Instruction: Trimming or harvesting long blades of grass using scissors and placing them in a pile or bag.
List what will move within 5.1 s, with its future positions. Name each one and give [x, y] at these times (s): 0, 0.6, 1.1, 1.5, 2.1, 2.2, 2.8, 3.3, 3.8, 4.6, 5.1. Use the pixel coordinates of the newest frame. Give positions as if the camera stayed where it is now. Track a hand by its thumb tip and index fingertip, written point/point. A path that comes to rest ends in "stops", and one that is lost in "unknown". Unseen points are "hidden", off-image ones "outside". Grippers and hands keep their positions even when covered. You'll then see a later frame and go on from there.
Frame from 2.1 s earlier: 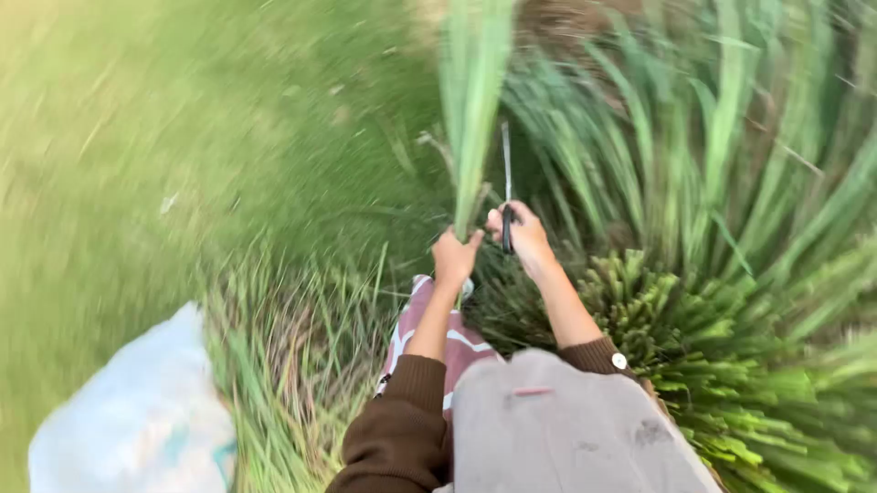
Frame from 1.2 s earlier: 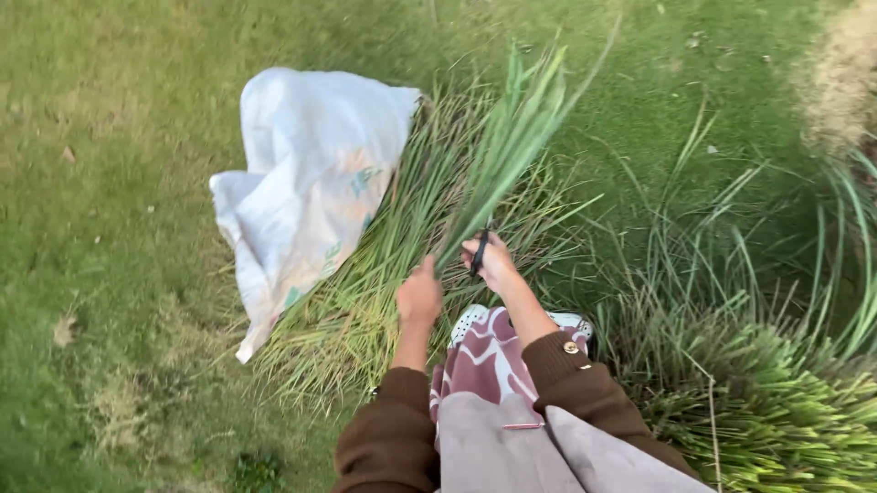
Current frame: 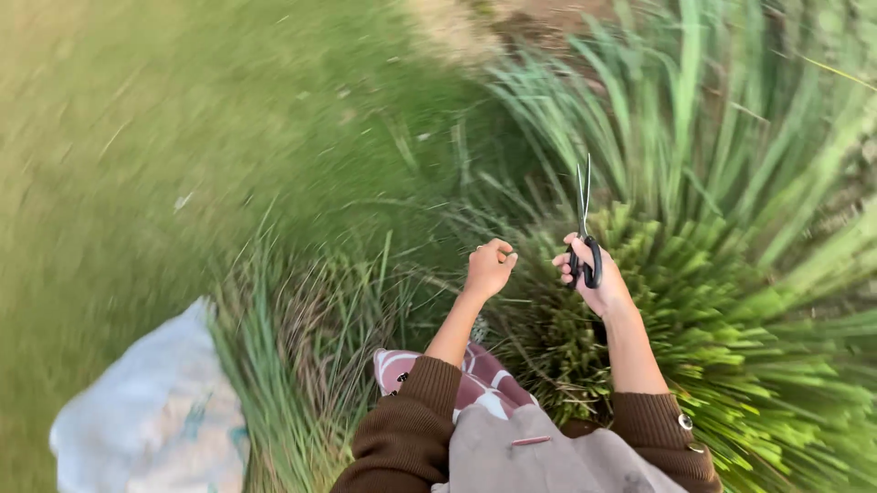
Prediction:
black-handled scissors: [584, 240] [642, 254] [636, 224] [618, 248] [603, 240] [605, 246] [586, 249] [612, 223] [611, 229] [608, 248] [573, 249]
bunch of long grass blades: hidden hidden [565, 123] [547, 115] [486, 121] [477, 126] [493, 151] [535, 133] [581, 140] [514, 142] [528, 122]
left hand: [515, 256]/[508, 249] [585, 217]/[564, 211] [625, 190]/[578, 171] [602, 195]/[593, 202] [570, 189]/[577, 208] [556, 189]/[563, 206] [551, 186]/[561, 204] [561, 201]/[554, 207] [617, 191]/[587, 201] [551, 193]/[553, 209] [555, 194]/[557, 212]
right hand: [577, 238]/[567, 240] [654, 245]/[622, 254] [645, 219]/[615, 226] [629, 239]/[599, 250] [609, 220]/[585, 241] [606, 232]/[587, 249] [589, 229]/[571, 241] [629, 215]/[593, 227] [626, 217]/[592, 235] [627, 237]/[589, 258] [573, 229]/[558, 249]

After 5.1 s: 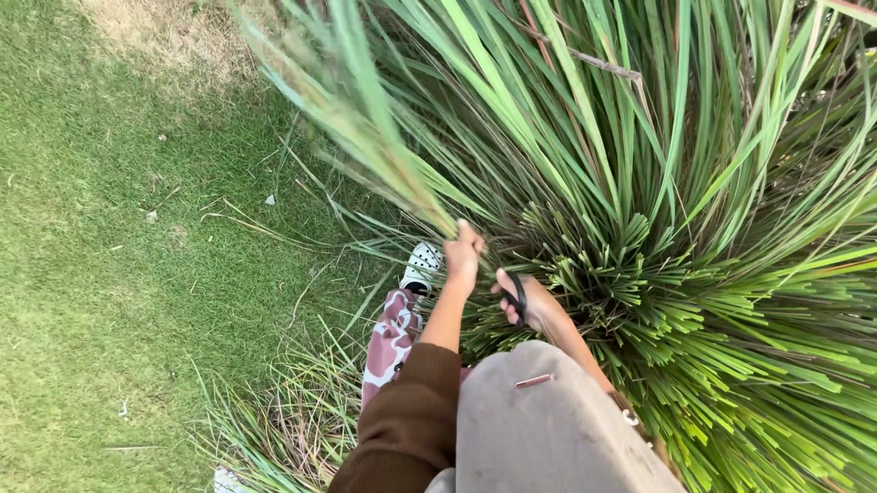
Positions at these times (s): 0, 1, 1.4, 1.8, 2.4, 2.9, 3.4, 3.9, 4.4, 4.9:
black-handled scissors: [511, 290] [520, 243] [514, 274] [499, 261] [497, 297] [533, 279] [576, 249] [555, 280] [537, 255] [544, 259]
bunch of long grass blades: [377, 144] [439, 114] [429, 122] [409, 133] [381, 162] [363, 102] [482, 95] [417, 141] [389, 158] [400, 156]
left hand: [460, 217]/[474, 239] [507, 188]/[477, 190] [482, 180]/[489, 190] [476, 200]/[484, 225] [454, 219]/[461, 236] [429, 197]/[429, 194] [559, 167]/[541, 165] [513, 187]/[511, 175] [511, 233]/[506, 198] [505, 196]/[509, 207]
right hand: [499, 268]/[494, 292] [534, 228]/[504, 254] [522, 252]/[497, 284] [501, 233]/[481, 270] [496, 270]/[481, 311] [540, 271]/[513, 286] [584, 243]/[555, 257] [560, 266]/[533, 292] [541, 225]/[515, 262] [550, 228]/[538, 266]

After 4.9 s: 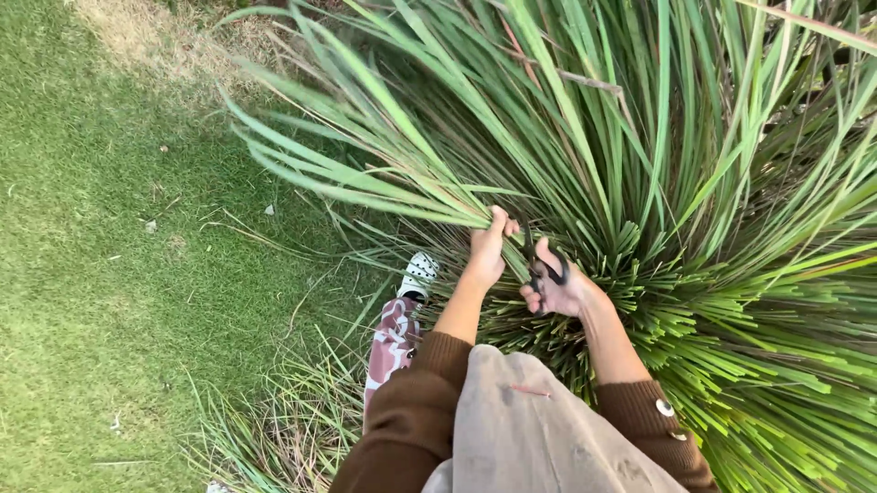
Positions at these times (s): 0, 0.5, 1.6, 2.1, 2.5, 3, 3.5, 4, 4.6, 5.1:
black-handled scissors: [539, 267] [552, 285] [603, 187] [558, 161] [633, 242] [563, 267] [565, 269] [518, 304] [366, 397] outside
bunch of long grass blades: [397, 167] [403, 150] [424, 98] [479, 110] [463, 126] [418, 169] [397, 170] [380, 190] [276, 349] outside
left hand: [500, 205]/[504, 216] [480, 208]/[485, 229] [509, 199]/[502, 194] [568, 208]/[561, 209] [565, 196]/[557, 190] [530, 202]/[528, 210] [468, 196]/[482, 223] [451, 250]/[450, 259] [369, 419]/[366, 419] outside
right hand: [544, 236]/[533, 274] [560, 265]/[532, 297] [573, 213]/[615, 195] [553, 186]/[567, 164] [646, 245]/[596, 235] [579, 248]/[539, 275] [568, 250]/[539, 276] [513, 318]/[504, 311] [351, 413]/[357, 394] outside

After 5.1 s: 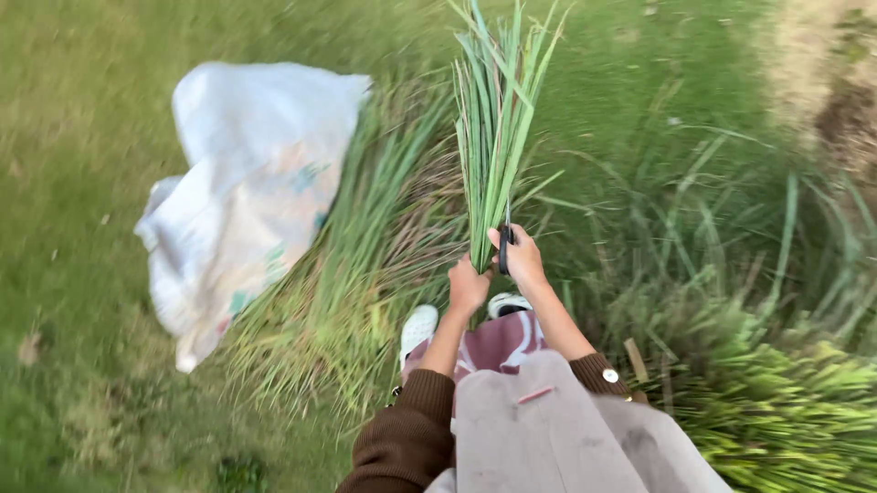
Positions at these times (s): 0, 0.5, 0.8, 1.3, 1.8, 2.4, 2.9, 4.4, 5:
black-handled scissors: [506, 238] [366, 283] [438, 289] outside outside outside [733, 467] outside outside
bunch of long grass blades: [493, 144] [349, 207] [364, 199] [364, 199] hidden hidden hidden hidden hidden
left hand: [489, 268]/[482, 253] [327, 334]/[297, 319] [377, 293]/[360, 275] [565, 385]/[562, 364] [655, 464]/[659, 436] [677, 454]/[673, 428] [678, 441]/[673, 430] outside outside
right hand: [488, 230]/[494, 231] [349, 282]/[363, 290] [429, 298]/[429, 292] outside outside outside [749, 490]/[748, 490] outside outside

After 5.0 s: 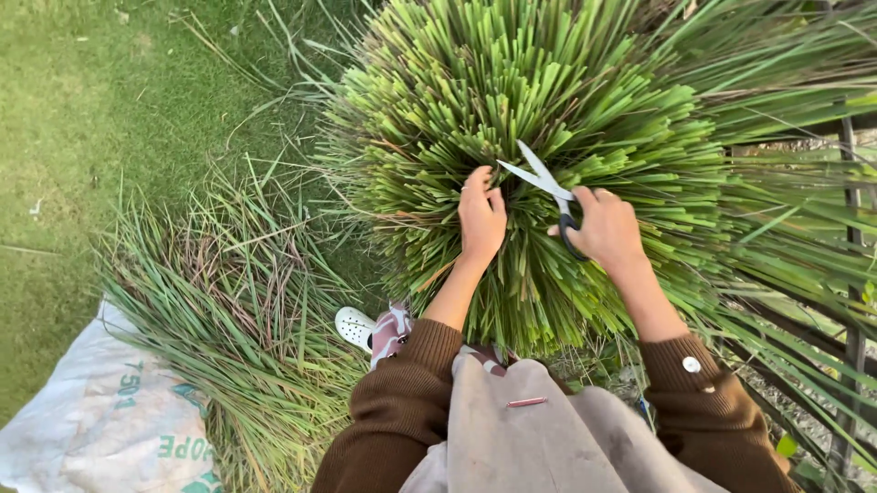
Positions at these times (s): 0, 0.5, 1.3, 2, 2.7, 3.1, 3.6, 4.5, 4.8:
black-handled scissors: [556, 193] [620, 220] [595, 222] [558, 221] [606, 305] [587, 263] [585, 247] [577, 156] [558, 160]
left hand: [497, 189]/[488, 168] [506, 198]/[498, 183] [478, 207]/[480, 191] [481, 203]/[485, 188] [545, 231]/[543, 203] [547, 240]/[544, 212] [542, 228]/[538, 212] [510, 208]/[511, 196] [481, 182]/[483, 169]
right hand: [549, 231]/[579, 192] [599, 254]/[637, 218] [594, 267]/[611, 211] [572, 253]/[583, 214] [574, 331]/[615, 305] [558, 293]/[600, 276] [563, 283]/[607, 256] [560, 188]/[598, 162] [541, 185]/[568, 169]

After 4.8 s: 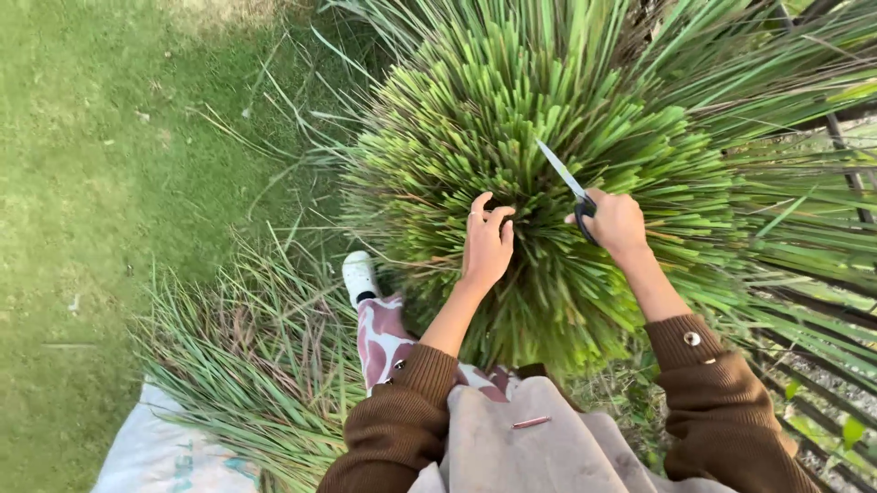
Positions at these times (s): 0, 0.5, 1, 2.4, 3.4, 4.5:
black-handled scissors: [575, 192] [488, 170] [516, 131] [480, 57] [467, 46] [473, 54]
left hand: [510, 223]/[510, 211] [370, 174]/[372, 168] [352, 136]/[355, 131] [416, 69]/[418, 68] [407, 43]/[409, 39] [386, 46]/[388, 42]
right hand: [564, 216]/[586, 198] [469, 204]/[507, 174] [503, 168]/[536, 135] [474, 77]/[498, 61] [478, 55]/[491, 51] [491, 56]/[499, 57]

